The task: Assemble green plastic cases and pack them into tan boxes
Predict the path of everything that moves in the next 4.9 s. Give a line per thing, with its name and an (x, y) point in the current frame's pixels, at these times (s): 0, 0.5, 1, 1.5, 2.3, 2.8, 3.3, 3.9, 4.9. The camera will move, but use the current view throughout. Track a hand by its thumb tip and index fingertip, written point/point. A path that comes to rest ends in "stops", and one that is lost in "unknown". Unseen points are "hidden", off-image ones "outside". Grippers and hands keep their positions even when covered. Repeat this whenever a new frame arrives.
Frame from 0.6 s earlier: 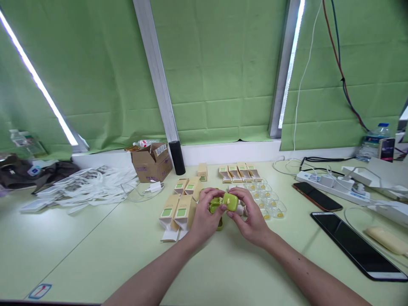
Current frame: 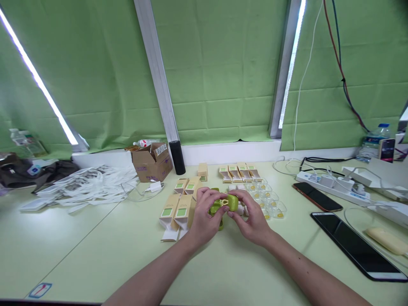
small yellow plastic loop clip: (224, 202) (224, 202) (223, 203) (223, 203) (228, 200) (227, 200) hidden hidden (231, 208)
left hand: (226, 204)/(227, 199) (225, 203)/(226, 202) (223, 204)/(222, 209) (225, 205)/(222, 209) (229, 208)/(227, 192) (225, 207)/(225, 195) (228, 210)/(231, 200) (228, 209)/(231, 199) (222, 205)/(225, 194)
right hand: (230, 211)/(229, 196) (231, 211)/(229, 196) (230, 213)/(226, 197) (229, 213)/(225, 197) (231, 207)/(232, 188) (237, 205)/(232, 197) (237, 203)/(230, 204) (237, 202)/(232, 206) (241, 205)/(235, 207)

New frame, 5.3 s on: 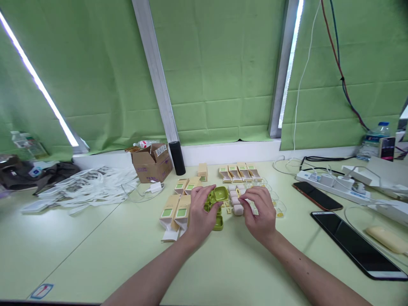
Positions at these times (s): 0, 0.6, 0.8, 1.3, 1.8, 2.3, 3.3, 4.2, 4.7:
green square plastic lid: (220, 195) (215, 188) (211, 188) (207, 187) (207, 179) (203, 222) stops
left hand: (218, 200)/(215, 186) (213, 192)/(209, 189) (205, 186)/(209, 193) (202, 188)/(208, 192) (207, 186)/(204, 190) (202, 220)/(203, 226) (202, 226)/(202, 234) (200, 227)/(203, 231) (199, 216)/(200, 218)
right hand: (245, 198)/(240, 200) (234, 201)/(230, 206) (232, 203)/(227, 207) (229, 205)/(225, 209) (227, 207)/(225, 212) (226, 209)/(226, 214) (226, 209)/(226, 213) (222, 226)/(221, 217) (223, 222)/(222, 218)

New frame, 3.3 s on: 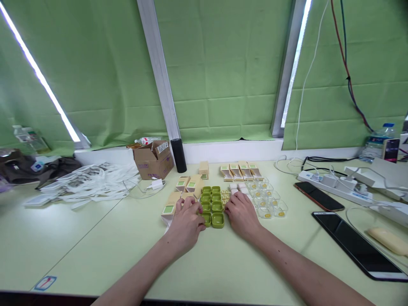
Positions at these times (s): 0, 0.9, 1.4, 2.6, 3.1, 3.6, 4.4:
tan carton with green label: (203, 170) (203, 170) (203, 170) (205, 167) (222, 161) (224, 195) (228, 199)
left hand: (203, 223)/(203, 231) (202, 224)/(204, 228) (200, 213)/(201, 215) (213, 175)/(212, 171) (218, 164)/(217, 161) (218, 189)/(216, 185) (229, 202)/(224, 191)
right hand: (227, 207)/(227, 211) (224, 224)/(222, 215) (224, 220)/(224, 216) (246, 194)/(242, 189) (245, 194)/(243, 188) (229, 210)/(235, 185) (231, 209)/(231, 187)

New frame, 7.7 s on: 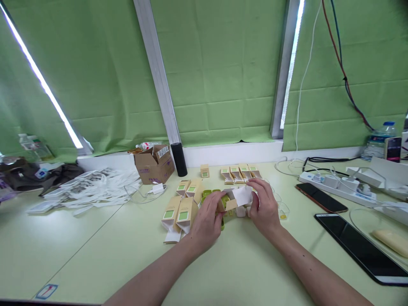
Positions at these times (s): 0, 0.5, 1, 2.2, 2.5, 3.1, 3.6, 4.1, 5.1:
tan carton with green label: (228, 201) (224, 198) (222, 198) (226, 202) (221, 200) (221, 194) (224, 194) (216, 191) (212, 189)
clear case with green lid and yellow loop: (225, 201) (224, 200) (221, 198) (228, 199) (230, 199) (245, 197) (235, 219) (246, 216) (243, 217)
left hand: (219, 211)/(225, 194) (218, 209)/(219, 188) (215, 207)/(215, 187) (219, 210)/(231, 194) (214, 207)/(223, 189) (209, 203)/(216, 185) (214, 205)/(225, 188) (206, 199)/(213, 181) (214, 194)/(204, 178)
right hand: (256, 194)/(246, 183) (244, 206)/(234, 200) (238, 205)/(231, 198) (235, 202)/(233, 205) (238, 198)/(239, 203) (253, 189)/(252, 193) (228, 207)/(221, 204) (242, 207)/(230, 203) (239, 213)/(235, 205)

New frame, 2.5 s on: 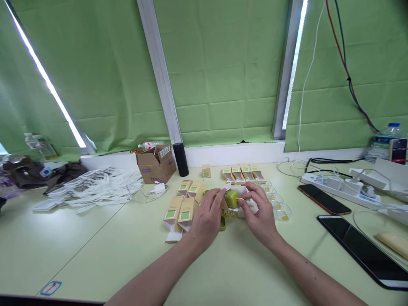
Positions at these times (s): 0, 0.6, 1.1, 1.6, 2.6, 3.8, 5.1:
tan carton with green label: (222, 201) (222, 194) (226, 194) (217, 191) (214, 190) (212, 186) (228, 186)
clear case with green lid and yellow loop: (232, 199) (247, 197) (237, 220) (248, 217) (245, 218) (243, 228) (243, 229)
left hand: (216, 207)/(225, 189) (211, 203)/(218, 185) (215, 205)/(226, 188) (208, 199)/(215, 181) (215, 194)/(206, 178) (207, 192)/(210, 180) (219, 199)/(218, 185)
right hand: (240, 199)/(241, 203) (255, 190)/(255, 193) (230, 208)/(223, 204) (244, 207)/(232, 204) (241, 213)/(237, 206) (248, 233)/(237, 221) (230, 191)/(228, 188)

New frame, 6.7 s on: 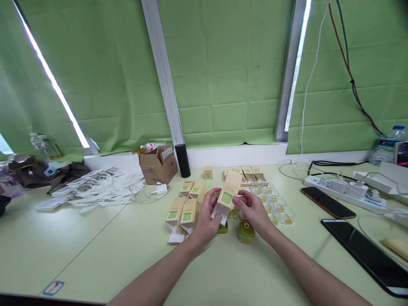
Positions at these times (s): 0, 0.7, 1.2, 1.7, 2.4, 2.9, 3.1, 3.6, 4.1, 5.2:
tan carton with green label: (229, 190) (229, 190) (229, 192) (229, 192) (232, 197) (228, 198) (225, 193) (229, 205) (228, 203) (216, 182)
left hand: (226, 215)/(222, 191) (229, 207)/(223, 191) (217, 201)/(222, 191) (229, 208)/(221, 190) (214, 197)/(220, 192) (225, 200)/(221, 197) (220, 197)/(216, 196) (213, 204)/(217, 208) (211, 201)/(216, 204) (212, 187)/(208, 196)
right hand: (233, 197)/(232, 195) (234, 195)/(233, 195) (236, 192)/(236, 195) (235, 193)/(235, 206) (237, 192)/(234, 197) (233, 196)/(231, 201) (234, 195)/(232, 196) (237, 203)/(237, 192) (237, 202)/(237, 187) (235, 194)/(236, 198)

